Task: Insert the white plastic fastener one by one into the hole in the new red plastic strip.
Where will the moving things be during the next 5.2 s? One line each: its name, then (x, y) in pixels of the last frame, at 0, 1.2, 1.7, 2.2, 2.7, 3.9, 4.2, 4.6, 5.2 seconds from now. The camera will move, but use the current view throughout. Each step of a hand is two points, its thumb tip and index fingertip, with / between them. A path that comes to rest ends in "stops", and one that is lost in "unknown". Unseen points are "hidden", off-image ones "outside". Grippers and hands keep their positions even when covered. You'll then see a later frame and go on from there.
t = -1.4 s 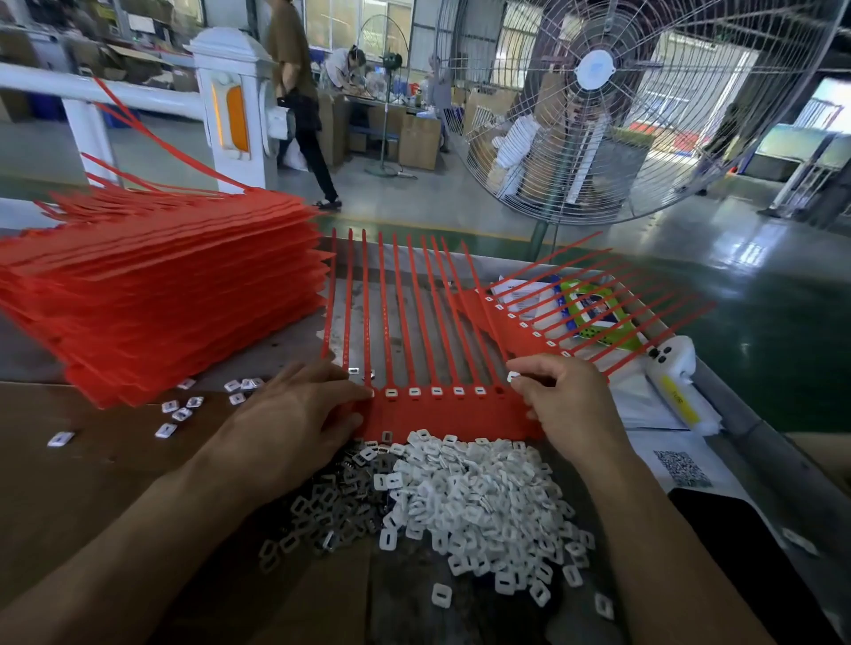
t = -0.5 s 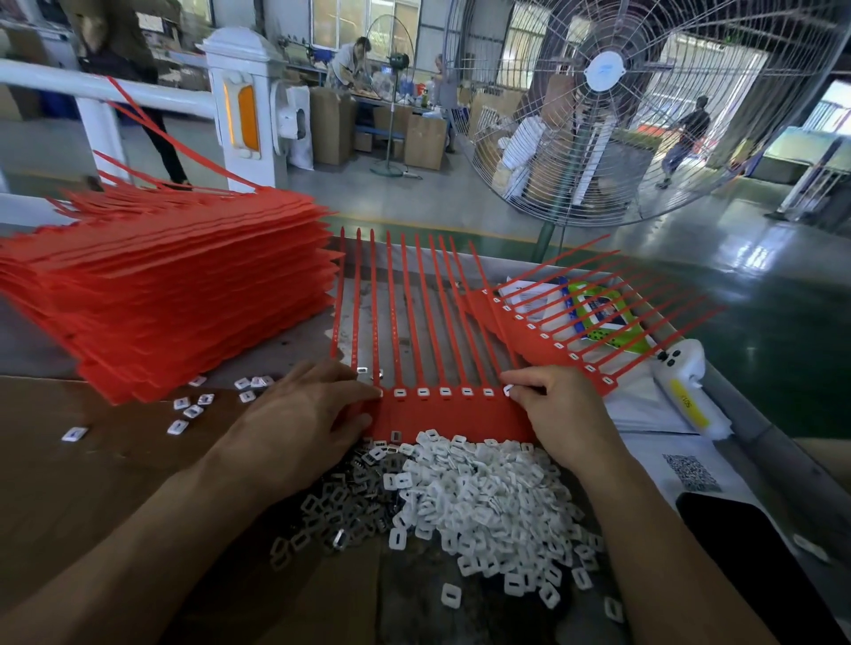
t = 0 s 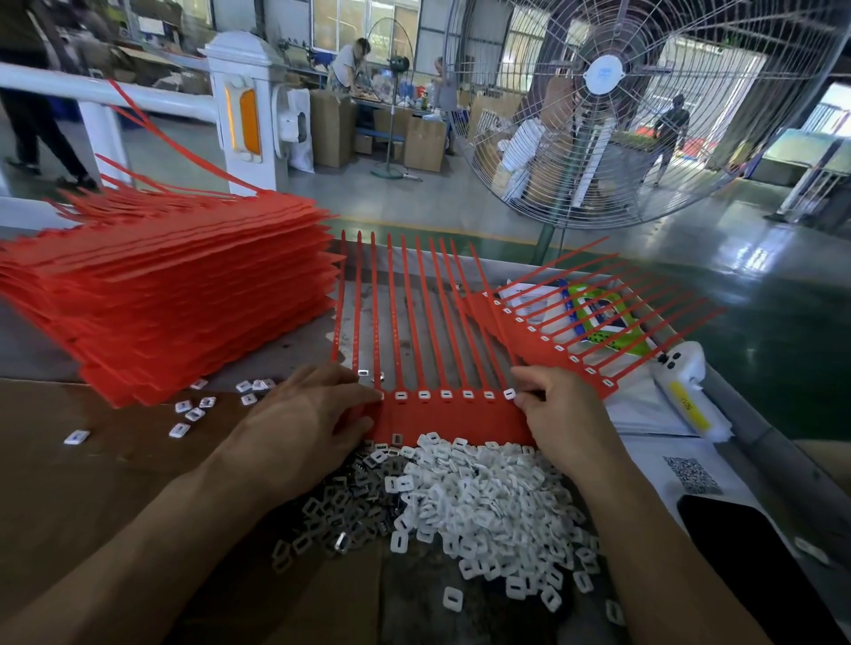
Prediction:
white plastic fastener: hidden hidden hidden hidden (457, 411) (534, 390) (529, 394) stops
right hand: (520, 390)/(510, 367) (506, 395)/(494, 391) (443, 441)/(450, 438) (446, 440)/(449, 443) (458, 406)/(449, 407) (535, 388)/(526, 375) (529, 391)/(520, 379) (544, 388)/(536, 368) (548, 402)/(531, 406)

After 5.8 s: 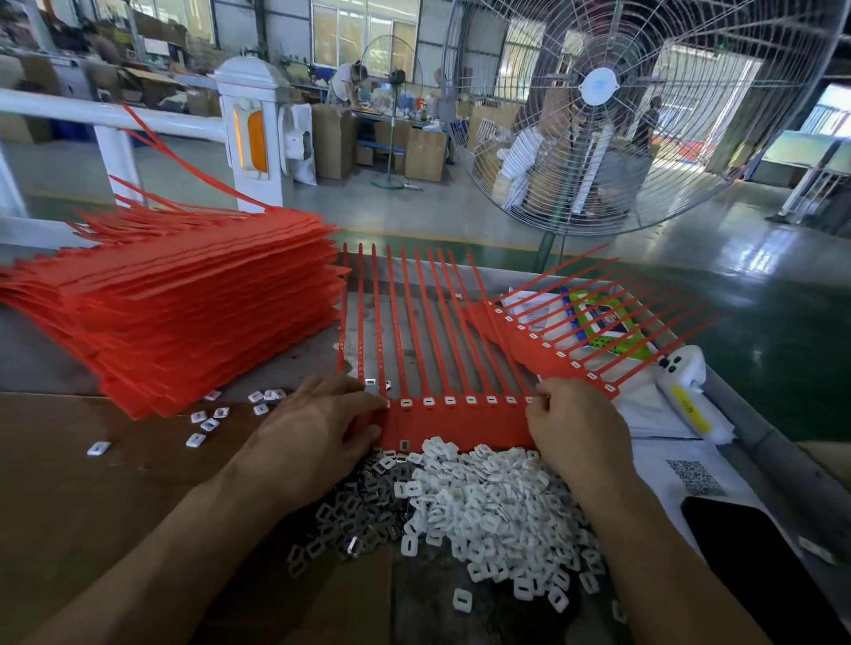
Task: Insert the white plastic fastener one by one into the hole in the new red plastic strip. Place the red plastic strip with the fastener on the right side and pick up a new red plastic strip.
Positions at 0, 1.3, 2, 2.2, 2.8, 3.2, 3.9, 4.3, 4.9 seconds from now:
red plastic seal strip: (447, 414) (457, 382) (460, 370) (463, 366) (509, 341) (535, 340) stops
red plastic seal strip: hidden hidden hidden hidden hidden hidden hidden (252, 230) (212, 244)
white plastic fastener: (511, 399) (533, 359) (538, 351) (541, 354) (585, 352) (597, 355) (586, 365) stops
white plastic fastener: (531, 399) (555, 356) (562, 351) (565, 356) (607, 359) (615, 363) (603, 377) stops
left hand: (380, 420)/(391, 387) (381, 421)/(383, 369) (384, 414)/(387, 370) (389, 414)/(391, 362) (396, 409)/(398, 363) (395, 409)/(396, 368) (303, 290)/(315, 274) (253, 233)/(223, 222) (291, 252)/(198, 217)
right hand: (541, 395)/(539, 409) (545, 361)/(536, 368) (551, 356)/(538, 355) (554, 356)/(546, 358) (590, 360)/(580, 364) (579, 384)/(577, 373) (499, 372)/(489, 400) (488, 379)/(478, 408) (481, 385)/(470, 412)

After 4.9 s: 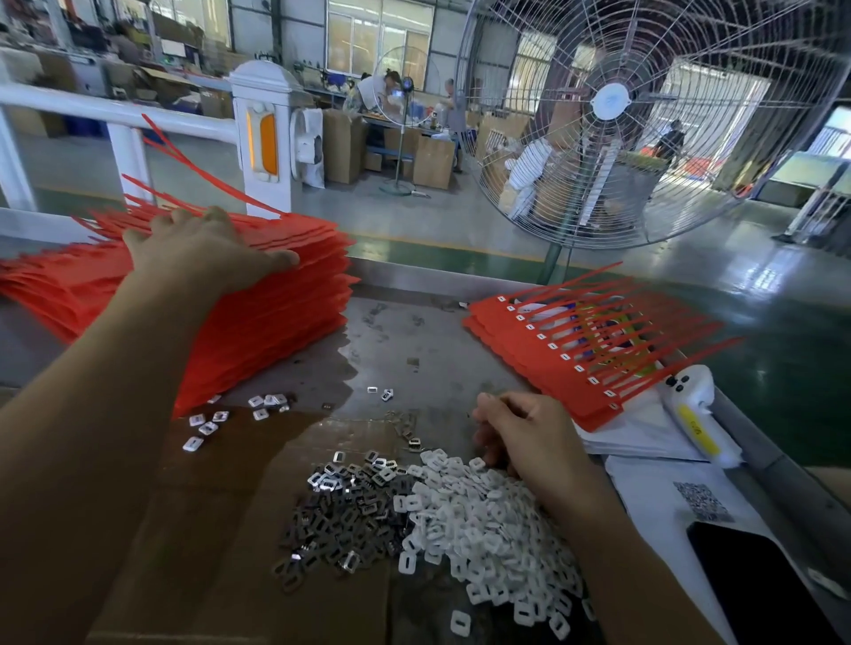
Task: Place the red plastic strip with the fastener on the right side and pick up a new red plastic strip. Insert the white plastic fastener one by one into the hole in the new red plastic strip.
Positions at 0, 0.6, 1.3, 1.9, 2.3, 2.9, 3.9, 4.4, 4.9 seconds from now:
red plastic seal strip: (219, 243) (286, 273) (450, 335) (457, 397) (452, 410) (435, 423) (442, 422) (449, 418) (458, 416)
small metal clip: hidden hidden hidden hidden hidden hidden hidden (356, 482) (372, 446)
left hand: (298, 254)/(207, 216) (344, 287)/(270, 254) (466, 387)/(463, 309) (502, 449)/(484, 371) (414, 384)/(412, 349) (358, 409)/(351, 380) (347, 416)/(352, 388) (353, 420)/(355, 389) (356, 423)/(357, 392)
right hand: (486, 396)/(474, 423) (489, 390)/(479, 418) (650, 339)/(550, 325) (536, 389)/(530, 374) (531, 395)/(529, 380) (517, 403)/(519, 388) (347, 501)/(344, 488) (356, 475)/(352, 469) (377, 445)/(367, 440)

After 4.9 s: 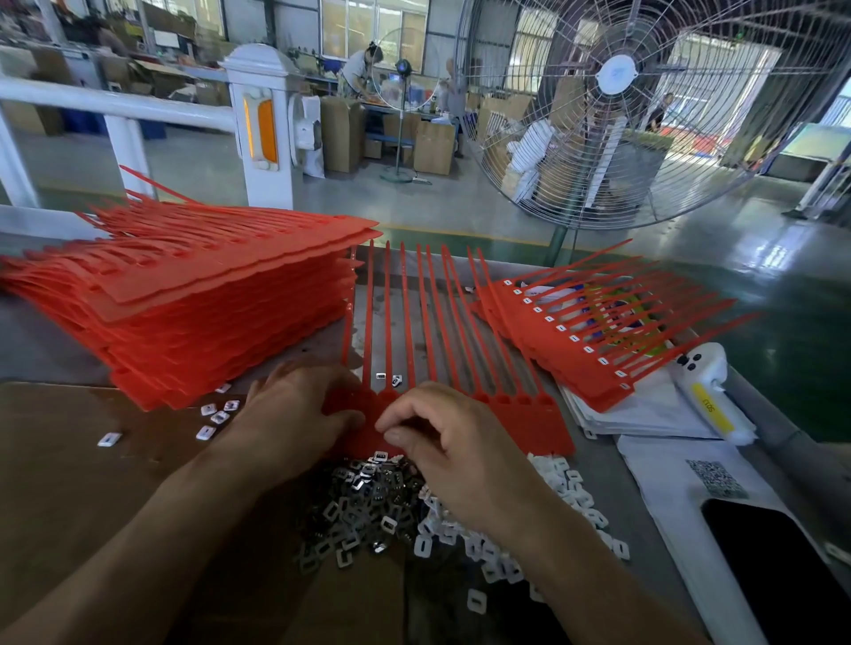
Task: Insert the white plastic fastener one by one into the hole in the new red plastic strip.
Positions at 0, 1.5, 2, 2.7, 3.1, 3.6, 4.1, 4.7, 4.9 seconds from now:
red plastic seal strip: (468, 400) (419, 426) (419, 426) (442, 413) stops
small metal clip: (383, 432) (412, 389) (348, 388) hidden hidden hidden hidden hidden hidden
small metal clip: hidden hidden hidden hidden (378, 474) (381, 448) (394, 402) hidden hidden
left hand: (366, 410)/(366, 379) (418, 398)/(420, 383) (344, 386)/(354, 382) (339, 402)/(351, 396) (334, 391)/(347, 392) (341, 393)/(346, 388) (342, 386)/(344, 380) (348, 388)/(345, 381) (349, 388)/(344, 381)
right hand: (388, 431)/(378, 426) (425, 378)/(411, 394) (378, 457)/(379, 438) (371, 475)/(374, 456) (372, 471)/(380, 468) (383, 448)/(387, 450) (399, 410)/(388, 397) (372, 450)/(357, 448) (369, 446)/(364, 444)

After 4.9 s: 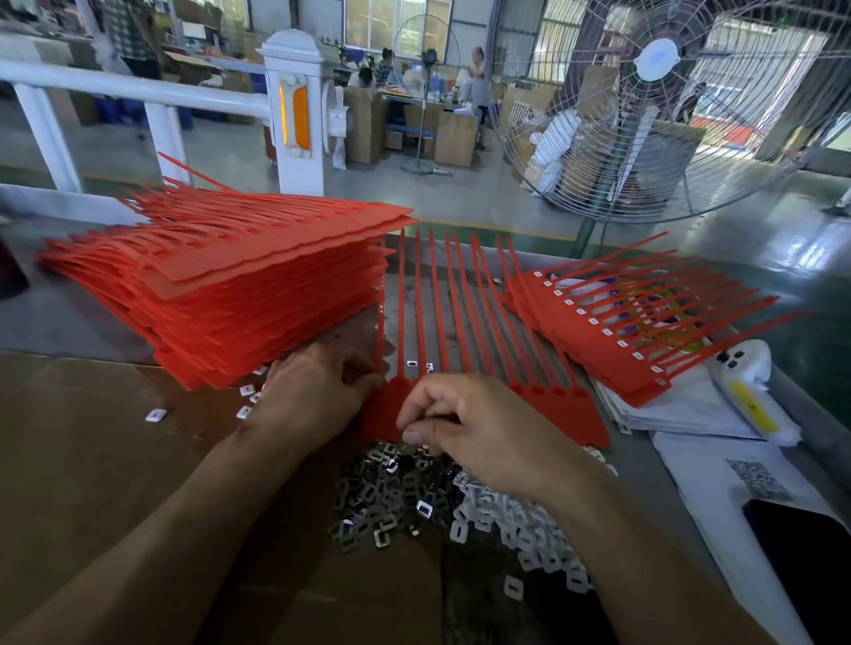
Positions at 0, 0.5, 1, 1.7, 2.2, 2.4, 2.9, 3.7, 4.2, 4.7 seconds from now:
small metal clip: (402, 434) (416, 376) (407, 373) (403, 380) (403, 380) (404, 375) (407, 365) (403, 380) (409, 380) hidden
left hand: (382, 374)/(376, 366) (385, 376)/(380, 369) (384, 377)/(379, 369) (385, 379)/(380, 366) (387, 377)/(381, 364) (384, 376)/(386, 362) (399, 361)/(402, 366) (376, 358)/(385, 356) (381, 373)/(388, 366) (379, 373)/(390, 365)
right hand: (404, 430)/(399, 427) (419, 375)/(414, 375) (416, 373)/(405, 369) (408, 378)/(399, 377) (401, 377)/(404, 379) (406, 368)/(405, 378) (409, 363)/(407, 380) (404, 380)/(402, 375) (414, 381)/(404, 369) (404, 392)/(411, 403)

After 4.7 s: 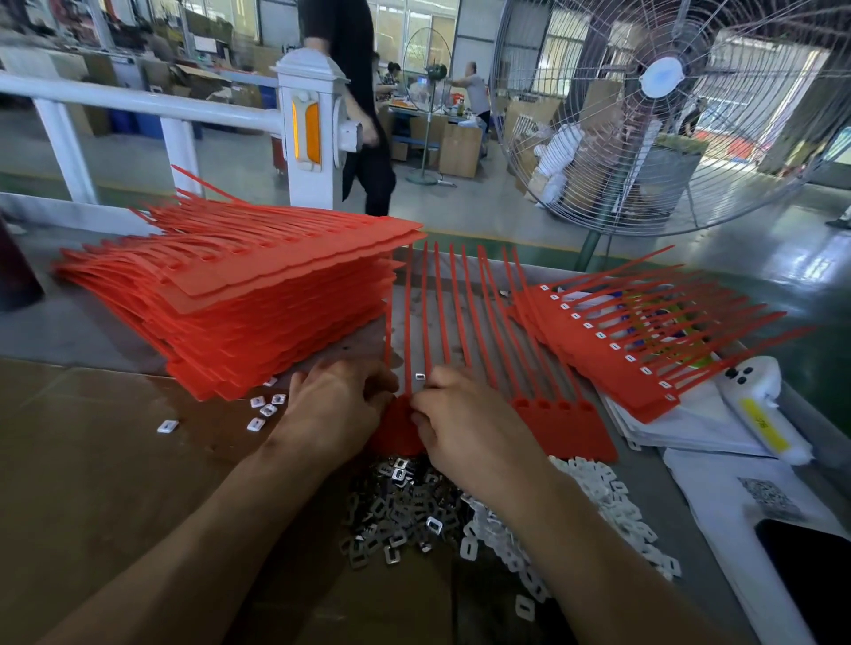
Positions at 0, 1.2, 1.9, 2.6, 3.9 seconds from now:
small metal clip: hidden hidden hidden (393, 452) (447, 390)
right hand: (413, 406)/(419, 417) (422, 404)/(410, 401) (401, 450)/(399, 441) (398, 443)/(390, 450) (450, 391)/(444, 394)

